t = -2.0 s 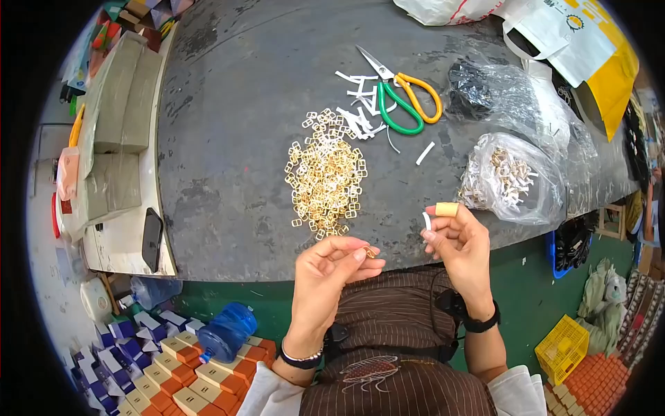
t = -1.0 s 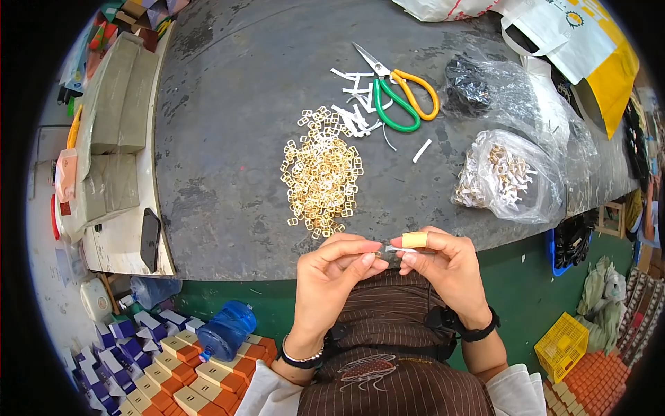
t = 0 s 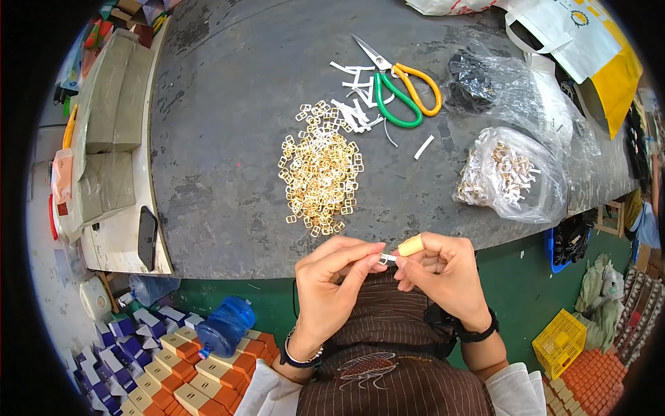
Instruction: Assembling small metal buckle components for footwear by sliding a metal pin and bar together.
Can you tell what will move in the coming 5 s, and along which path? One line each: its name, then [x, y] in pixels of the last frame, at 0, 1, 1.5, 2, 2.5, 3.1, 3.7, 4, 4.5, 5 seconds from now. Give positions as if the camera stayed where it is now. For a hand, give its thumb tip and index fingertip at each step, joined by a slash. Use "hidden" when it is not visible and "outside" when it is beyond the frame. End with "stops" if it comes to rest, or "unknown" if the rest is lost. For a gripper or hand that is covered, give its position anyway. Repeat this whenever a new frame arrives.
small gold buckle: [381, 259] [381, 268] [376, 268] [382, 277] [544, 246] hidden hidden hidden hidden [413, 282]
short white strip: [389, 258] [378, 265] [373, 265] [379, 276] [553, 247] [571, 275] [481, 269] [455, 281] [435, 281] [414, 280]
left hand: [372, 257]/[380, 245] [385, 269]/[388, 249] [382, 272]/[380, 244] [383, 278]/[381, 247] unknown
right hand: [401, 260]/[398, 257] [395, 268]/[392, 256] [394, 266]/[389, 246] [393, 279]/[386, 269] [546, 249]/[535, 237] [567, 272]/[563, 264] [485, 276]/[481, 264] [460, 282]/[454, 274] [429, 284]/[423, 271] [410, 291]/[429, 274]

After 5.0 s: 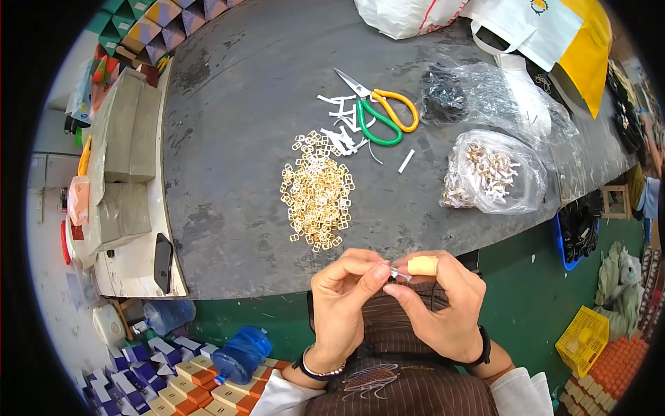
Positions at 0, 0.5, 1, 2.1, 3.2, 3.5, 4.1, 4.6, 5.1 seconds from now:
small gold buckle: [396, 276] [390, 269] [392, 268] [388, 268] [388, 269] [387, 269] [386, 272] [383, 267] [378, 264]
short white strip: [396, 274] [395, 265] [392, 271] [389, 271] [386, 281] [382, 285] [368, 269] [365, 264] [361, 263]
left hand: [384, 273]/[382, 272] [379, 274]/[384, 266] [375, 269]/[380, 261] [372, 267]/[378, 257] [376, 269]/[384, 262] [377, 275]/[386, 266] [374, 273]/[382, 277] [372, 272]/[376, 269] [368, 268]/[370, 265]
right hand: [393, 284]/[408, 266] [400, 275]/[407, 271] [399, 280]/[405, 275] [393, 282]/[393, 260] [390, 277]/[389, 265] [388, 276]/[388, 274] [388, 276]/[384, 278] [385, 272]/[385, 276] [380, 269]/[376, 264]

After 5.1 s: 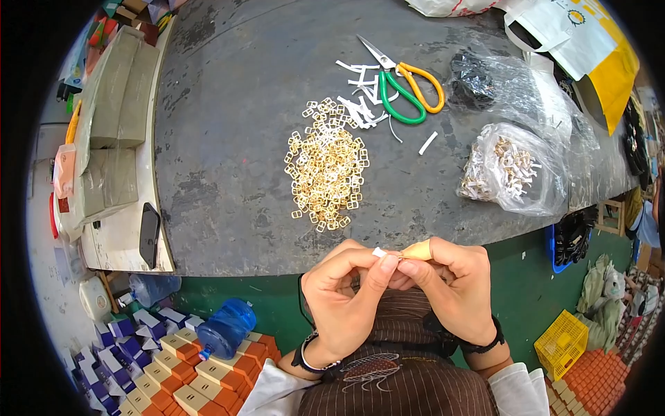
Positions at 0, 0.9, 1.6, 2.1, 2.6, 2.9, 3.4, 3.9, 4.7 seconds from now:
small gold buckle: [401, 256] [401, 264] [404, 268] [412, 260] [412, 279] [410, 289] [404, 273] [403, 251] [411, 263]
short white strip: [381, 253] [382, 254] [385, 259] [400, 267] [397, 286] [397, 295] [400, 287] [403, 251] [414, 252]
left hand: [390, 260]/[392, 256] [388, 259]/[385, 262] [392, 263]/[385, 264] [405, 268]/[401, 259] [409, 287]/[403, 279] [404, 293]/[399, 284] [391, 271]/[398, 261] [397, 265]/[401, 256] [400, 269]/[398, 259]
right hand: [403, 261]/[398, 255] [401, 270]/[409, 281] [404, 275]/[419, 289] [409, 266]/[420, 282] [408, 282]/[415, 298] [403, 288]/[409, 300] [411, 275]/[419, 280] [426, 263]/[445, 240] [415, 265]/[423, 228]

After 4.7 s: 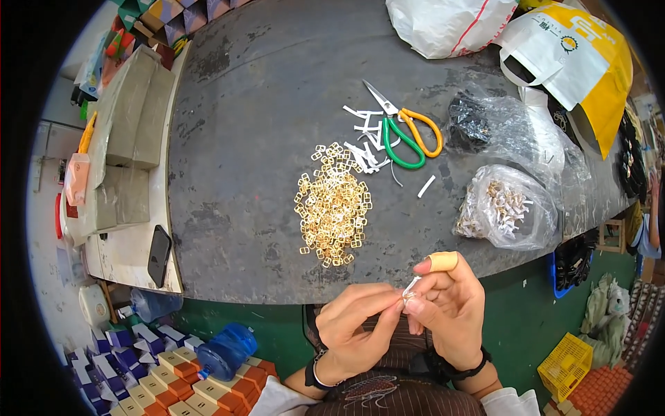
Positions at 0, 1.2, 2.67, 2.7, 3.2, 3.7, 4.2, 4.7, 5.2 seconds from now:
short white strip: [426, 186] [426, 186] [424, 188] [424, 188] [420, 192] [422, 200] [419, 227] [422, 253] [409, 266]
left hand: [398, 301]/[396, 294] [403, 302]/[399, 301] [360, 246]/[355, 237] [362, 244]/[356, 235] [359, 239]/[355, 235] [343, 243]/[350, 244] [365, 267]/[369, 260] [341, 273]/[335, 270] [354, 252]/[351, 247]
right hand: [411, 299]/[418, 267] [410, 291]/[406, 284] [447, 193]/[437, 180] [443, 193]/[433, 180] [433, 194]/[435, 193] [434, 201]/[437, 200] [426, 233]/[425, 228] [427, 255]/[425, 251] [417, 269]/[417, 265]

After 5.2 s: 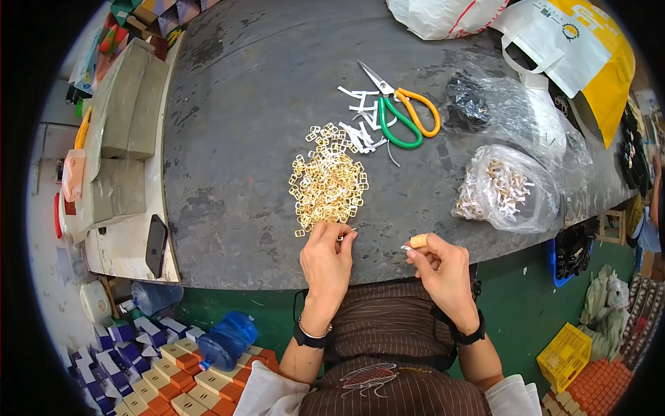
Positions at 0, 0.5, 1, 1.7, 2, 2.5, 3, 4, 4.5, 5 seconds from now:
short white strip: [406, 249] [402, 252] [401, 273] [390, 278] [392, 277] [391, 280] [388, 280] [392, 274] [389, 273] [388, 269]
small gold buckle: hidden [359, 239] [388, 274] [385, 277] [390, 280] [392, 280] [388, 282] [392, 269] stops
left hand: [350, 235]/[346, 229] [359, 244]/[357, 234] [378, 277]/[379, 277] [380, 279]/[380, 266] [388, 288]/[389, 266] [390, 287]/[393, 263] [392, 287]/[395, 265] [381, 269]/[384, 259] [377, 269]/[375, 260] [381, 275]/[381, 261]
right hand: [415, 252]/[415, 248] [409, 254]/[408, 250] [405, 273]/[403, 266] [402, 279]/[399, 270] [402, 279]/[400, 270] [404, 280]/[396, 270] [408, 278]/[405, 257] [403, 273]/[406, 249] [390, 282]/[398, 263] [398, 276]/[402, 271]

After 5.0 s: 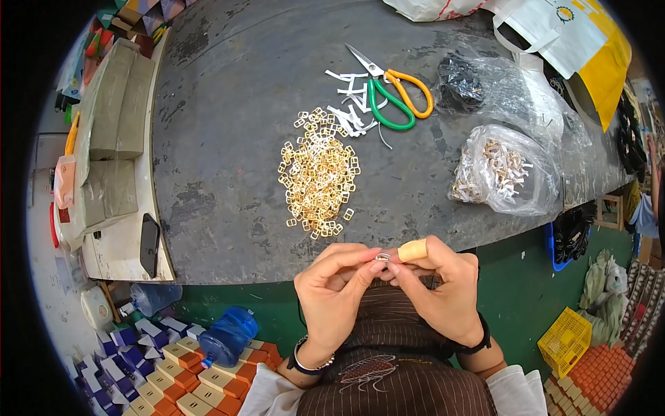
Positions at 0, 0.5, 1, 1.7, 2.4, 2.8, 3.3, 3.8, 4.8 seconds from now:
short white strip: [382, 257] [387, 259] [391, 261] [394, 273] [395, 270] [374, 259] [379, 263] [374, 260] [370, 266]
small gold buckle: [382, 259] [386, 261] [389, 261] [393, 268] [395, 259] [394, 259] [394, 260] [390, 258] [387, 267]
left hand: [376, 263]/[375, 249] [374, 263]/[375, 254] [375, 265]/[377, 258] [378, 268]/[383, 260] [398, 277]/[400, 253] [381, 263]/[389, 250] [384, 265]/[392, 253] [382, 263]/[390, 250] [371, 266]/[375, 265]
right hand: [394, 264]/[398, 259] [398, 265]/[403, 245] [395, 268]/[400, 254] [402, 270]/[393, 258] [405, 263]/[404, 255] [402, 266]/[398, 258] [396, 264]/[396, 261] [394, 256]/[393, 256] [393, 271]/[403, 277]

